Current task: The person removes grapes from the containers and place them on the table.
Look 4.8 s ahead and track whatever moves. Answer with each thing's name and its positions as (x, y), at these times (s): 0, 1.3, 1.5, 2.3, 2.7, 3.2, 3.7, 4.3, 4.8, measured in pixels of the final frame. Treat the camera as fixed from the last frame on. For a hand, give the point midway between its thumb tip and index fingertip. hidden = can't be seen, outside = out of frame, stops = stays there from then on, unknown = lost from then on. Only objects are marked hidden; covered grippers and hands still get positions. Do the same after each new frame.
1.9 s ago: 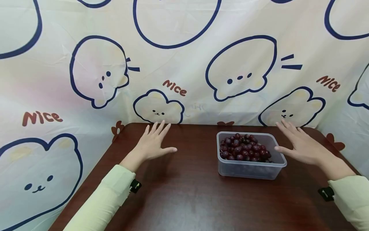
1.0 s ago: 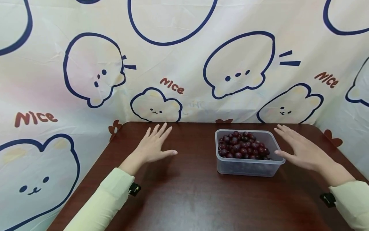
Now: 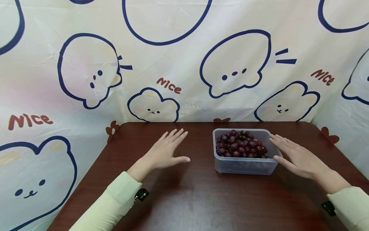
bunch of red grapes: (239, 144) (239, 144) (239, 144) (239, 144) (239, 144) (239, 144) (239, 144) (256, 144) (256, 142)

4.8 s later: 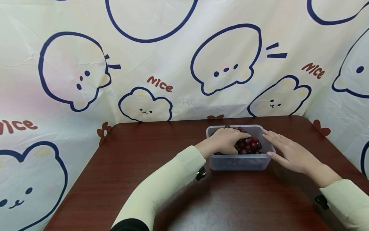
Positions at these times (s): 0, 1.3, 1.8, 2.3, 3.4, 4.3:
bunch of red grapes: (243, 143) (244, 140) (242, 139) (239, 136) (227, 130) (200, 115)
left hand: (241, 144) (241, 138) (241, 134) (241, 130) (229, 122) (205, 108)

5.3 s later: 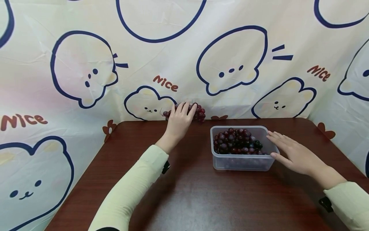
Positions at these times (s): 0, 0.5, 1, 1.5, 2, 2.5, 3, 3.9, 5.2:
bunch of red grapes: (186, 112) (184, 118) (186, 123) (187, 127) (187, 130) (187, 131) (187, 131) (188, 131) (190, 131)
left hand: (188, 108) (185, 113) (187, 118) (188, 123) (186, 126) (185, 128) (186, 127) (187, 128) (193, 122)

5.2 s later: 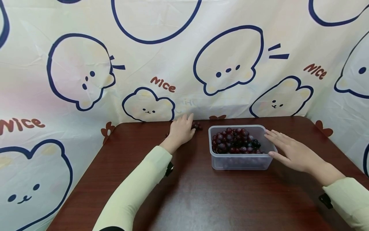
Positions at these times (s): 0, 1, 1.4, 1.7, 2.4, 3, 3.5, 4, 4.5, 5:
bunch of purple grapes: (232, 138) (232, 138) (232, 138) (232, 138) (232, 138) (241, 141) stops
left hand: (191, 122) (227, 129) (231, 132) (230, 134) (232, 139) (232, 141) (234, 139) (232, 134) (234, 131) (236, 129)

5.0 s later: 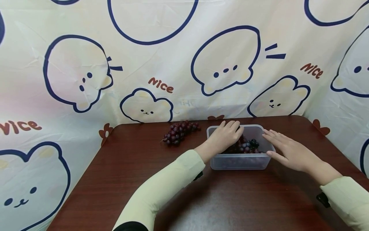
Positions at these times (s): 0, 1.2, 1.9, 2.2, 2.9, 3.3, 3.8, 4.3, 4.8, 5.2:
bunch of purple grapes: (237, 139) (236, 132) (233, 125) (227, 120) (197, 112) (180, 111) (158, 113) (148, 117) (146, 125) (148, 129)
left hand: (234, 129) (238, 120) (237, 111) (231, 105) (199, 98) (179, 98) (158, 99) (146, 105) (144, 115) (145, 119)

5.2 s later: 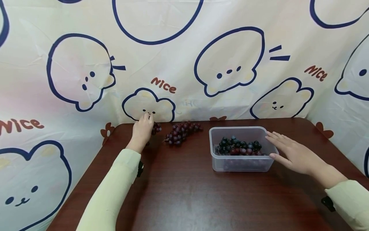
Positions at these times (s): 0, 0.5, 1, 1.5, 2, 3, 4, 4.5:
left hand: (147, 119) (145, 120) (147, 121) (149, 124) (148, 126) stops

